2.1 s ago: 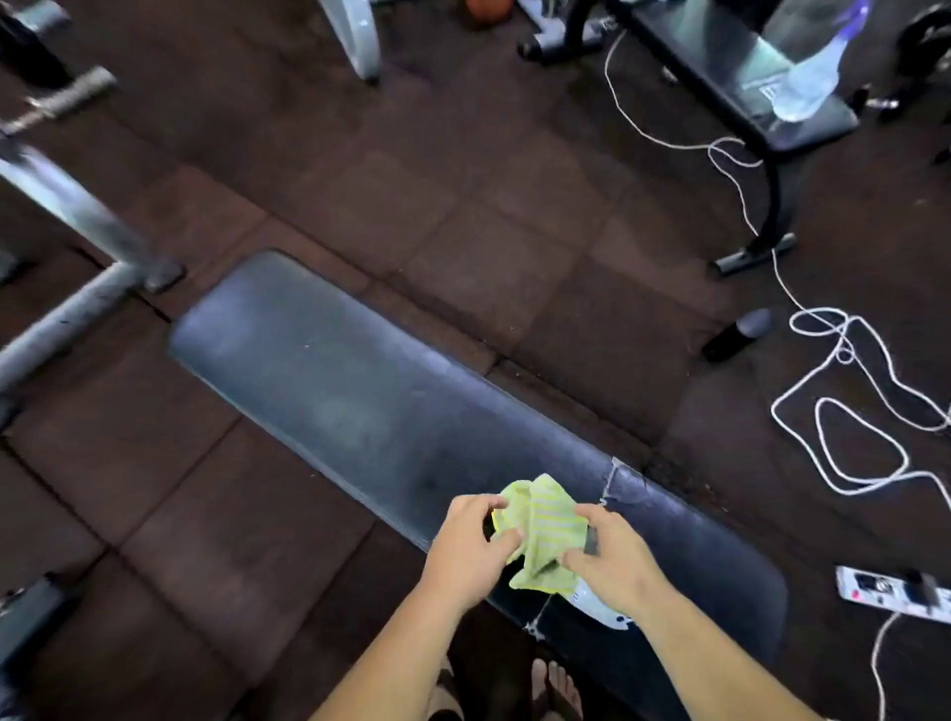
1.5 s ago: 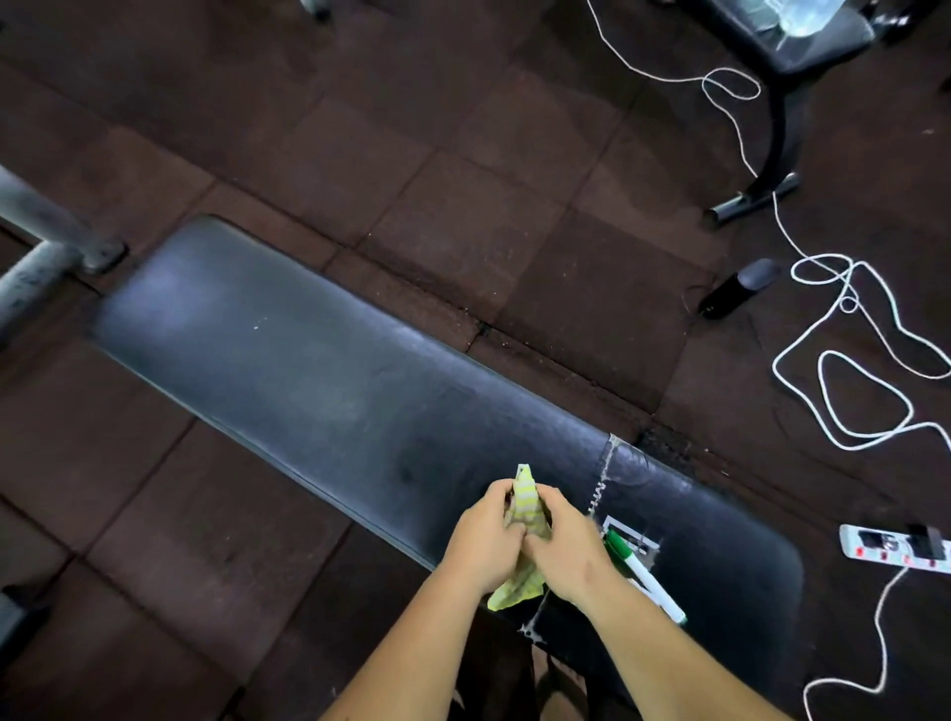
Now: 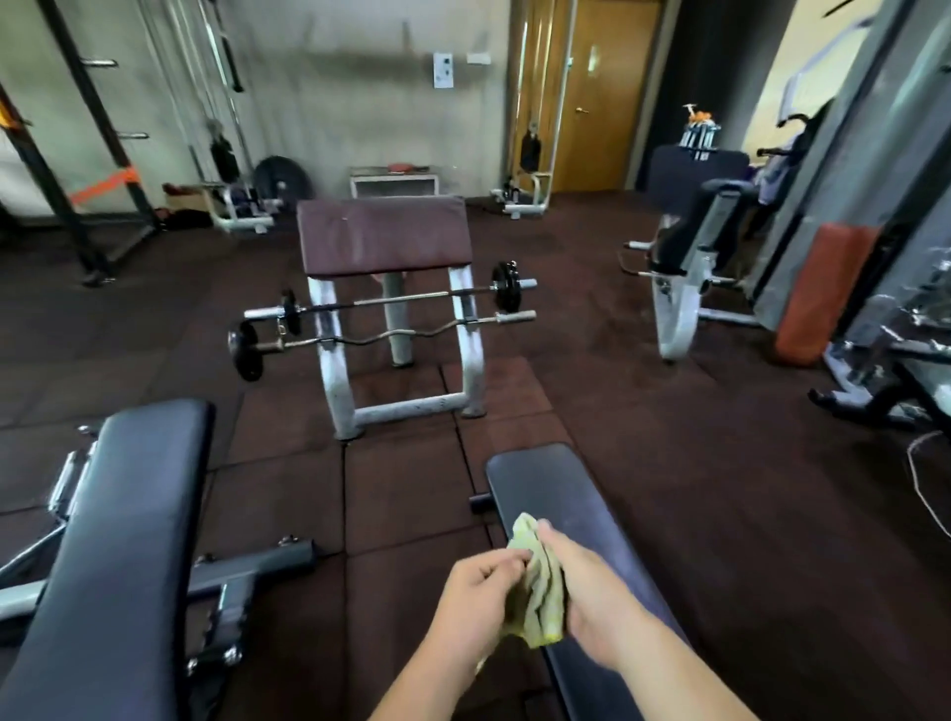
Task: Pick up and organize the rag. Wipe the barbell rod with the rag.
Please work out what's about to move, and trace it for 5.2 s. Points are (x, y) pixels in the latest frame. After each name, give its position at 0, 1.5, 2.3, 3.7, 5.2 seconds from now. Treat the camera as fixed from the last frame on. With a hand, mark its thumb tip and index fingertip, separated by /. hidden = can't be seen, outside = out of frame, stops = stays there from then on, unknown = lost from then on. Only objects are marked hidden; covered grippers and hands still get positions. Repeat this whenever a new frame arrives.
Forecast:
yellow-green striped rag: (535, 583) (408, 491) (414, 389) (393, 273) (367, 300)
left hand: (520, 573)/(541, 573) (378, 482)/(382, 464) (376, 379)/(373, 375) (362, 264)/(362, 268) (349, 309)/(349, 302)
right hand: (526, 532)/(510, 552) (408, 488)/(415, 438) (415, 383)/(413, 363) (391, 266)/(395, 261) (354, 308)/(354, 293)

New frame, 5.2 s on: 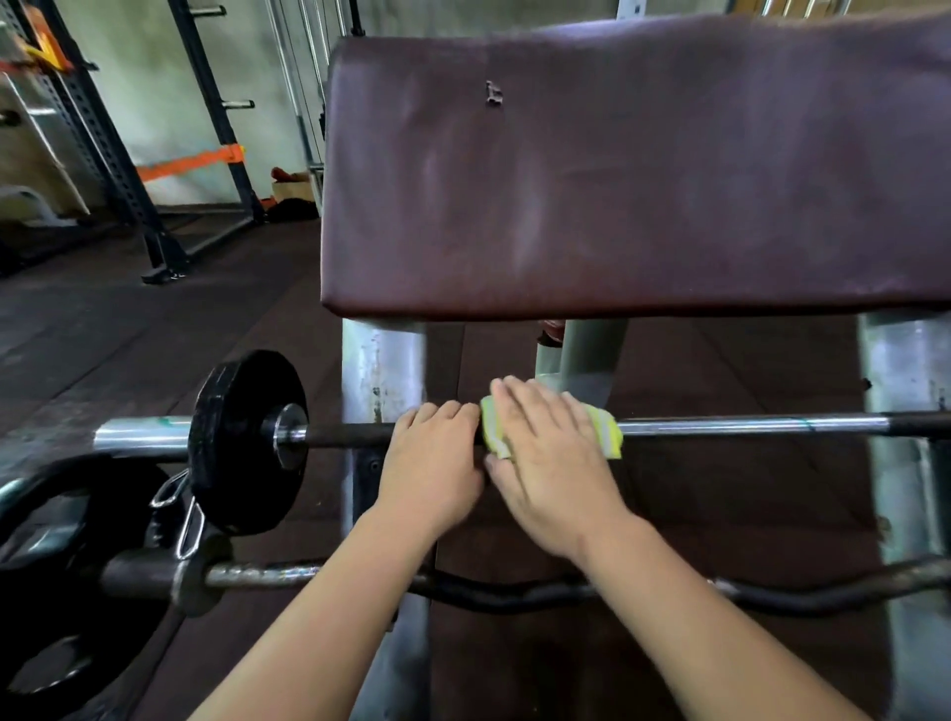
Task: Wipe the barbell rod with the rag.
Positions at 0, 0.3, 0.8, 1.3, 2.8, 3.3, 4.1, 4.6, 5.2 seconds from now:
yellow-green striped rag: (550, 427) (699, 429) (560, 429) (554, 428) (650, 425) (694, 424) (904, 423) (940, 434) (935, 418)
left hand: (476, 453)/(478, 420) (485, 452)/(489, 414) (456, 448)/(471, 408) (404, 444)/(407, 411) (458, 445)/(477, 407) (538, 449)/(553, 413) (657, 440)/(659, 412) (696, 437)/(696, 409) (697, 436)/(701, 407)
right hand: (496, 459)/(501, 389) (652, 453)/(648, 400) (530, 458)/(524, 400) (507, 454)/(506, 412) (624, 449)/(622, 399) (666, 450)/(650, 397) (908, 447)/(887, 397) outside (801, 428)/(784, 404)

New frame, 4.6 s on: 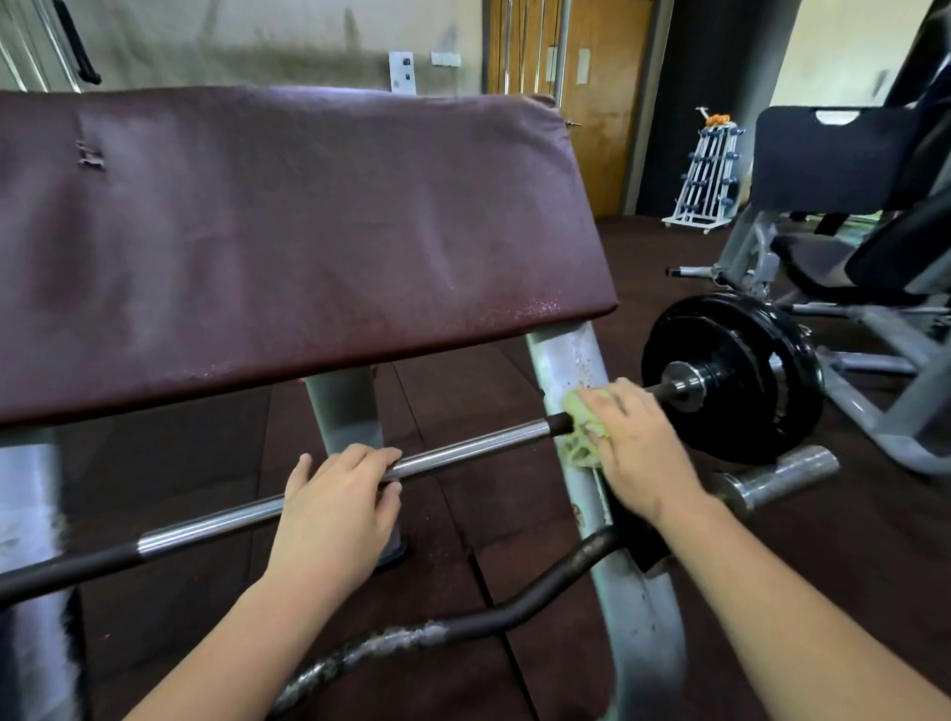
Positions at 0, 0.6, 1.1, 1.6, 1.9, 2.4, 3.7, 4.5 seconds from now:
yellow-green striped rag: (588, 427) (565, 419) (508, 442) (490, 443) (277, 503) (200, 522) outside outside
left hand: (391, 485)/(393, 455) (393, 484)/(397, 452) (328, 506)/(326, 462) (245, 542)/(244, 492) (158, 569)/(161, 518) (2, 614)/(7, 562) outside unknown
right hand: (600, 427)/(590, 390) (478, 452)/(468, 431) (451, 477)/(455, 433) (434, 478)/(431, 440) (198, 564)/(206, 511) (107, 587)/(111, 539) (4, 638)/outside unknown

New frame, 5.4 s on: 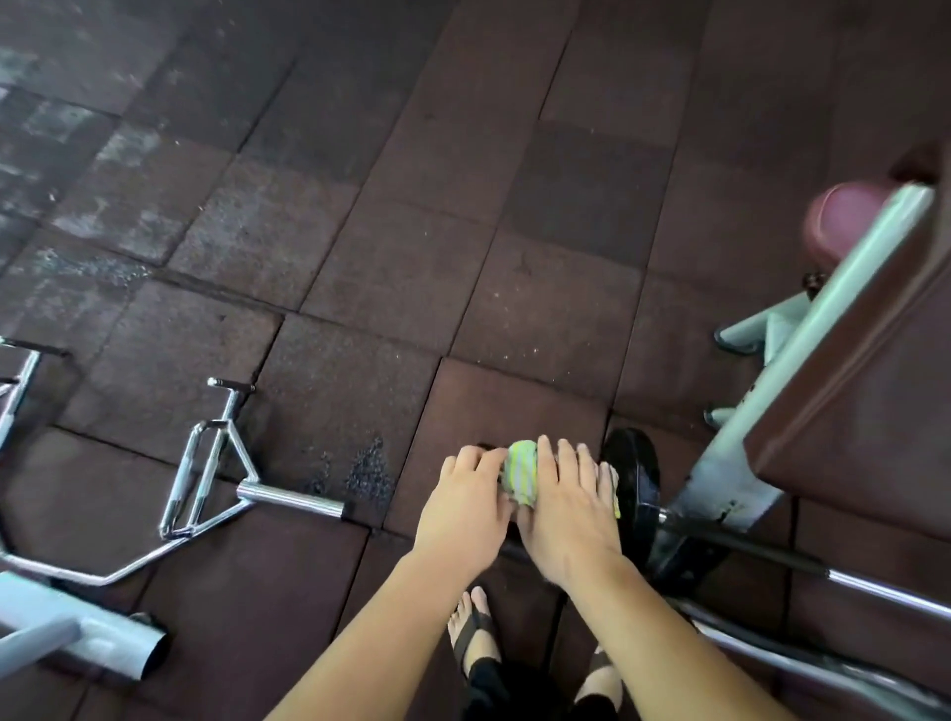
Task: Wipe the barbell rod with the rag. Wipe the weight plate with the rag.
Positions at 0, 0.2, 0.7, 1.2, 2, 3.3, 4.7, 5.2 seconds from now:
yellow-green striped rag: (538, 474) (534, 468) (540, 453) (548, 473) (528, 463) (530, 479) (808, 582) outside
left hand: (501, 491)/(506, 449) (478, 495)/(486, 447) (477, 501)/(491, 449) (456, 495)/(485, 455) (453, 491)/(476, 449) (451, 496)/(469, 451) (673, 536)/(697, 463) outside
right hand: (521, 498)/(547, 435) (498, 486)/(511, 424) (512, 446)/(525, 432) (516, 491)/(525, 442) (503, 469)/(505, 432) (507, 498)/(512, 446) (859, 588)/(795, 511) outside

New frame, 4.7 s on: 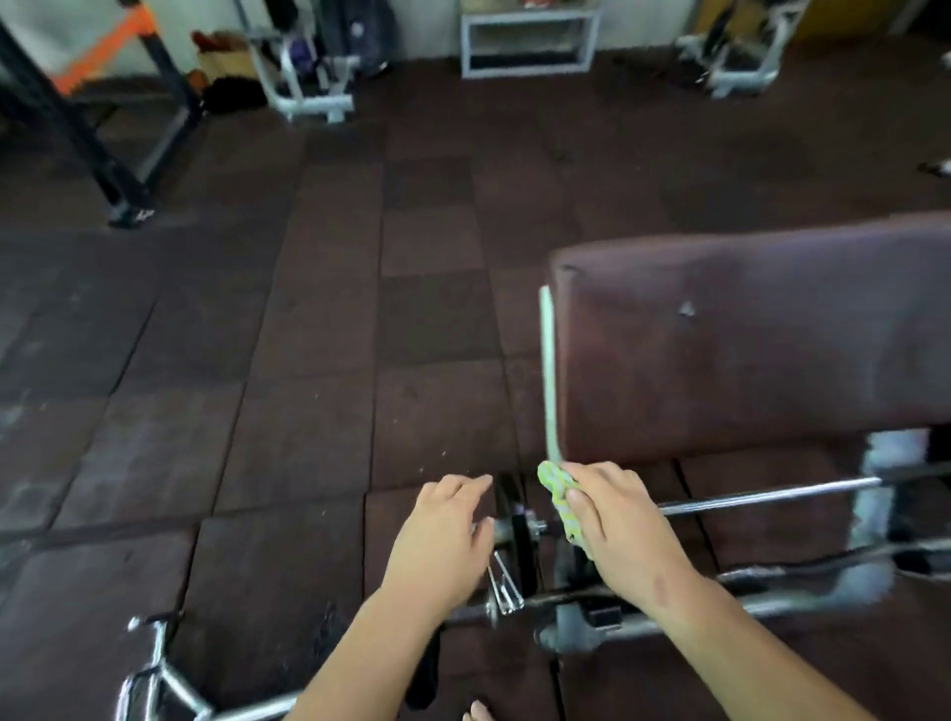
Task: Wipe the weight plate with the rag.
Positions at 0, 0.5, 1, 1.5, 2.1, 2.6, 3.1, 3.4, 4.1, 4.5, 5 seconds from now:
yellow-green striped rag: (565, 500) outside outside outside outside outside outside outside outside outside outside
left hand: (490, 509)/(491, 463) outside outside outside outside outside outside outside outside stops
right hand: (578, 488)/(551, 466) outside outside outside outside outside outside outside outside outside outside

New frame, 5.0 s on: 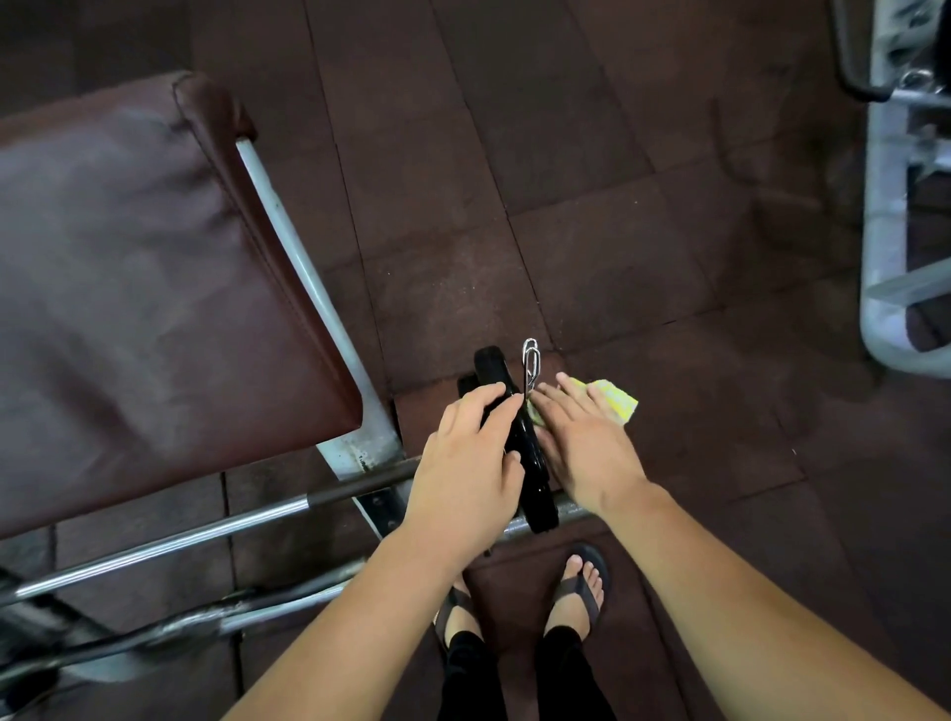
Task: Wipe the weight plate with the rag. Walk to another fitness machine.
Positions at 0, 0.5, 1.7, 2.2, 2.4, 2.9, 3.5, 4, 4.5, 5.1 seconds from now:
yellow-green striped rag: (597, 403) (585, 405) (572, 410) (472, 436) (348, 495) outside hidden hidden hidden hidden
left hand: (509, 450)/(515, 392) (507, 449)/(516, 392) (488, 462)/(492, 397) (369, 507)/(352, 405) (201, 612)/(153, 502) outside unknown
right hand: (539, 427)/(536, 397) (560, 425)/(553, 391) (583, 436)/(576, 387) (477, 438)/(458, 353) (344, 488)/(290, 411) outside unknown

